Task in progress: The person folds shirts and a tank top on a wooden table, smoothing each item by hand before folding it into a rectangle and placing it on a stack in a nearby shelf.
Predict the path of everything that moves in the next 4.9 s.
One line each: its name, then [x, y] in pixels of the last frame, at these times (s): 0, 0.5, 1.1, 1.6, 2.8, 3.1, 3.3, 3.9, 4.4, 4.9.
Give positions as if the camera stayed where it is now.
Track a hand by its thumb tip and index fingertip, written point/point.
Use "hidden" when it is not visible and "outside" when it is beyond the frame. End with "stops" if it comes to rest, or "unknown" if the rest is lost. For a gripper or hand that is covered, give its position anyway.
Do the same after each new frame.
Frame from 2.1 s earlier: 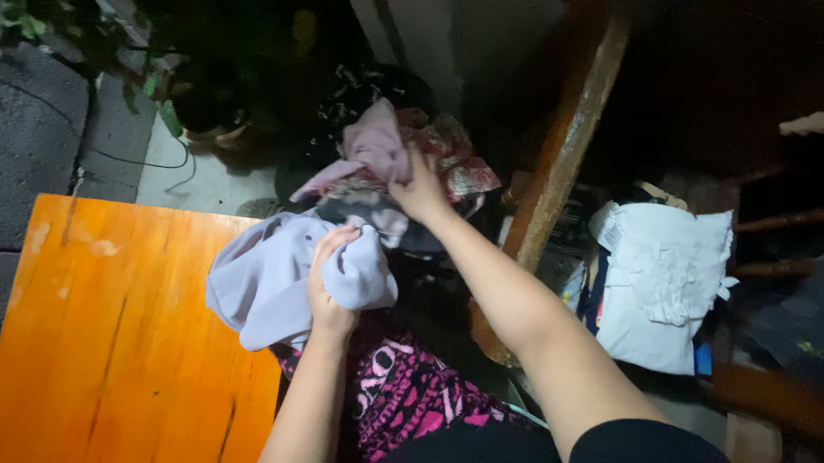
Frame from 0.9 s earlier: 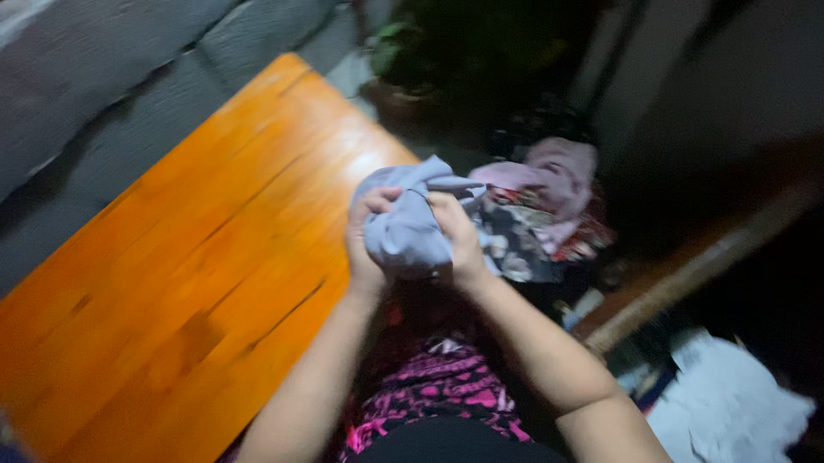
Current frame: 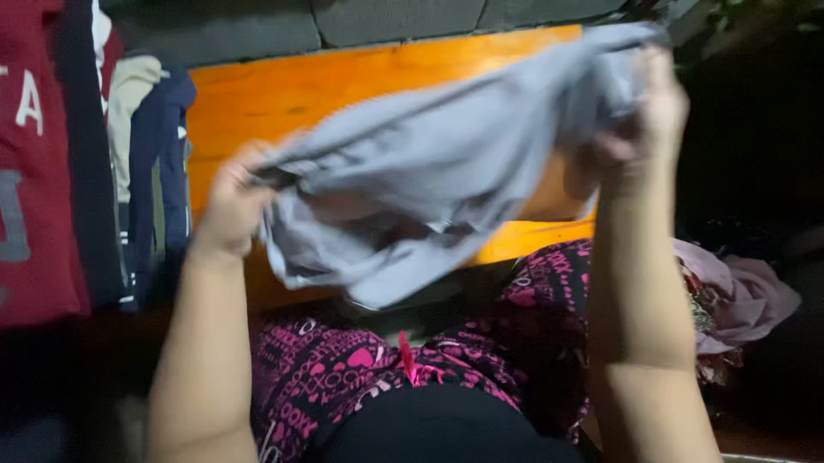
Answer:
lavender-gray blouse: [444, 174] [321, 149] [308, 178] [316, 187] [361, 145] [355, 138] [358, 135] [368, 131] [381, 150] [420, 142]
left hand: [286, 200]/[293, 161] [299, 249]/[287, 229] [172, 273]/[160, 261] [260, 167]/[233, 150] [353, 191]/[344, 162] [359, 191]/[354, 187] [355, 192]/[350, 187] [370, 216]/[367, 203] [359, 211]/[370, 200] [340, 206]/[357, 194]
right hand: [661, 38]/[668, 14] [483, 136]/[491, 117] [506, 167]/[501, 162] [445, 161]/[449, 144] [448, 173]/[456, 155] [454, 152]/[463, 145] [493, 127]/[500, 125] [471, 169]/[474, 153] [516, 154]/[533, 150] [631, 132]/[630, 128]

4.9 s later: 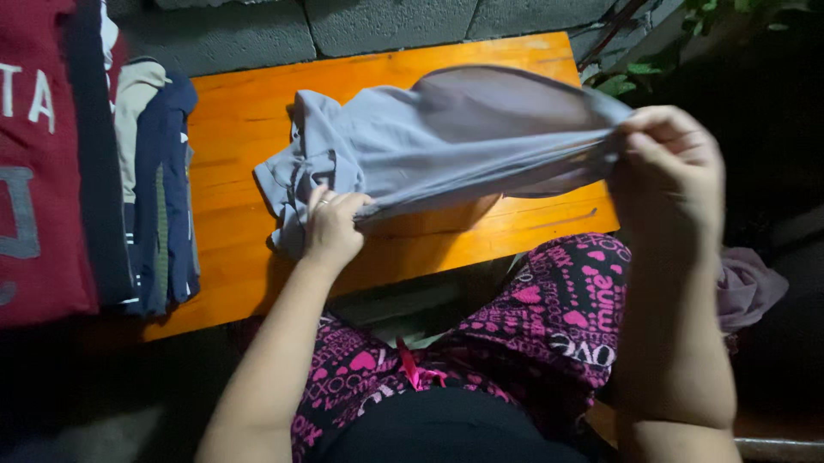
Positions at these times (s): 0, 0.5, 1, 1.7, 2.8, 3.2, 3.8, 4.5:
lavender-gray blouse: [425, 154] [486, 155] [445, 145] outside [357, 39] [358, 90] [385, 197] [379, 172]
left hand: [352, 218]/[368, 205] [249, 170]/[246, 160] [153, 149]/[156, 121] outside outside/[37, 34] outside [178, 353]/[180, 357] [178, 213]/[173, 197]
right hand: [636, 139]/[634, 135] [785, 102]/[782, 93] [744, 19]/[748, 11] outside outside [737, 118]/[737, 121] [635, 229]/[634, 228] [552, 137]/[553, 128]

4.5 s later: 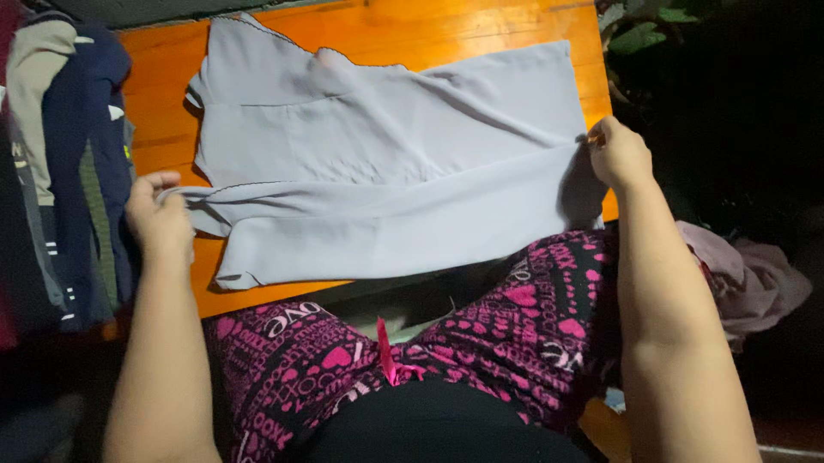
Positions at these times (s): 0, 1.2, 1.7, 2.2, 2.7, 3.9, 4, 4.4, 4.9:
lavender-gray blouse: [399, 167] [378, 146] [378, 163] [405, 168] [397, 169] [337, 181] [321, 183] [314, 180] [334, 175]
left hand: [178, 195]/[173, 177] [173, 84]/[154, 64] [201, 205]/[195, 183] [404, 180]/[386, 135] [399, 180]/[378, 136] [284, 186]/[297, 172] [258, 189]/[272, 171] [245, 197]/[223, 160] [373, 204]/[349, 169]
right hand: [593, 144]/[596, 134] [571, 37]/[582, 28] [582, 136]/[578, 125] [447, 161]/[456, 121] [556, 148]/[590, 123] [446, 150]/[446, 120] [441, 153]/[439, 123] [423, 168]/[426, 134] [415, 182]/[405, 134]

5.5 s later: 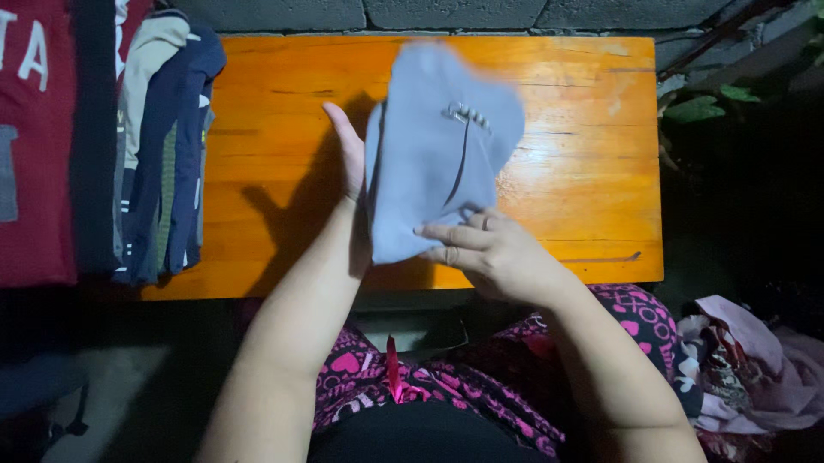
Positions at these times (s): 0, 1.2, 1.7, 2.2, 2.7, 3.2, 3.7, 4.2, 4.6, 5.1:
lavender-gray blouse: [438, 152] [456, 161] [458, 157] [458, 151] [454, 153] [452, 168] [485, 209] outside outside outside
left hand: [332, 110]/[422, 99] [424, 103]/[401, 99] [414, 100]/[397, 97] [429, 217]/[400, 180] [414, 242]/[394, 245] [430, 230]/[396, 197] [478, 281]/[491, 253] outside outside outside
right hand: [461, 260]/[425, 253] [440, 258]/[436, 230] [443, 256]/[441, 245] [500, 194]/[508, 185] [495, 204]/[505, 185] [485, 218]/[517, 177] [510, 261]/[530, 232] outside outside outside

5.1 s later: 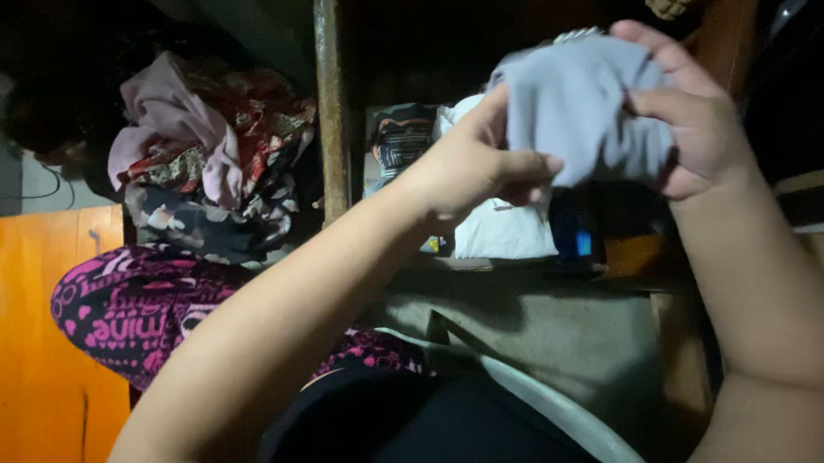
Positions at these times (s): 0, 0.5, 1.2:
lavender-gray blouse: [586, 113] [522, 184] [526, 182]
left hand: [552, 168]/[552, 106] [470, 295]/[464, 240] [430, 305]/[434, 260]
right hand: [626, 103]/[611, 44] [542, 248]/[546, 209] [543, 224]/[560, 192]

